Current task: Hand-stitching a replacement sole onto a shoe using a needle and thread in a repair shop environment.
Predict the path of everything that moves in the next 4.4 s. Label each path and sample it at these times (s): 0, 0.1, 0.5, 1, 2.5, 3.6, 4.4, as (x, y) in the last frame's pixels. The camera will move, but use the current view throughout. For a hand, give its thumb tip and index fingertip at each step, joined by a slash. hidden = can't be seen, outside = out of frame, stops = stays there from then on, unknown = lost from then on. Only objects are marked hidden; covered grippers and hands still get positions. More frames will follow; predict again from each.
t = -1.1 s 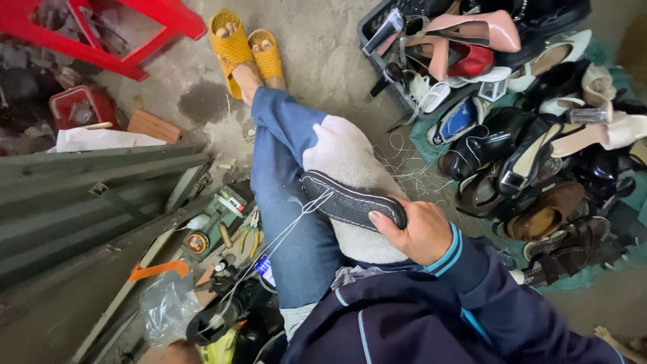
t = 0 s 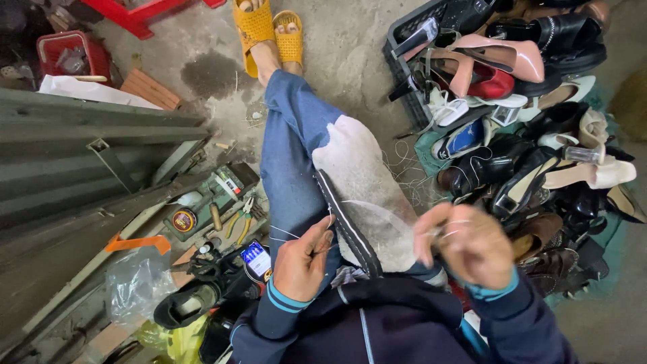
black shoe with white-stitched sole: (349, 222) (351, 222) (358, 221) (378, 209) (364, 209) (331, 223) (322, 206)
needle with white thread: (330, 215) (332, 218) (344, 246) (334, 208) (333, 207) hidden hidden
left hand: (324, 242)/(331, 216) (326, 242)/(333, 216) (335, 242)/(341, 213) (313, 233)/(316, 205) (311, 228)/(334, 209) (300, 221)/(311, 207) (304, 204)/(308, 196)
right hand: (448, 234)/(439, 242) (402, 259)/(388, 226) (391, 264)/(397, 248) (396, 213)/(400, 225) (374, 231)/(373, 207) (338, 188)/(340, 191) (334, 198)/(326, 190)

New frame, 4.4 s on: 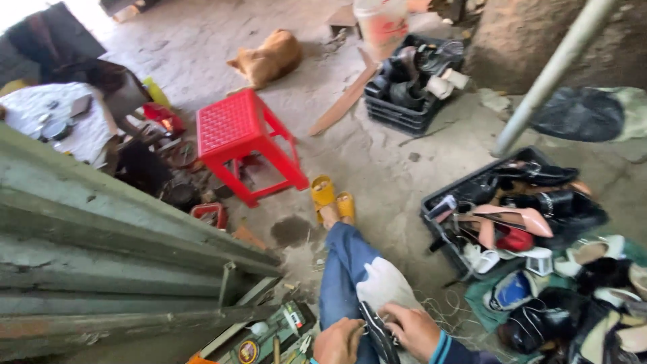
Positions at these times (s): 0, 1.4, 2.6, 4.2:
black shoe with white-stitched sole: (377, 333) (380, 326) (402, 324) (395, 316)
left hand: (361, 328)/(364, 323) (362, 325)/(361, 330) (377, 341)/(372, 331) outside
right hand: (388, 325)/(380, 316) (393, 338)/(388, 326) (414, 338)/(409, 321) (402, 334)/(410, 319)

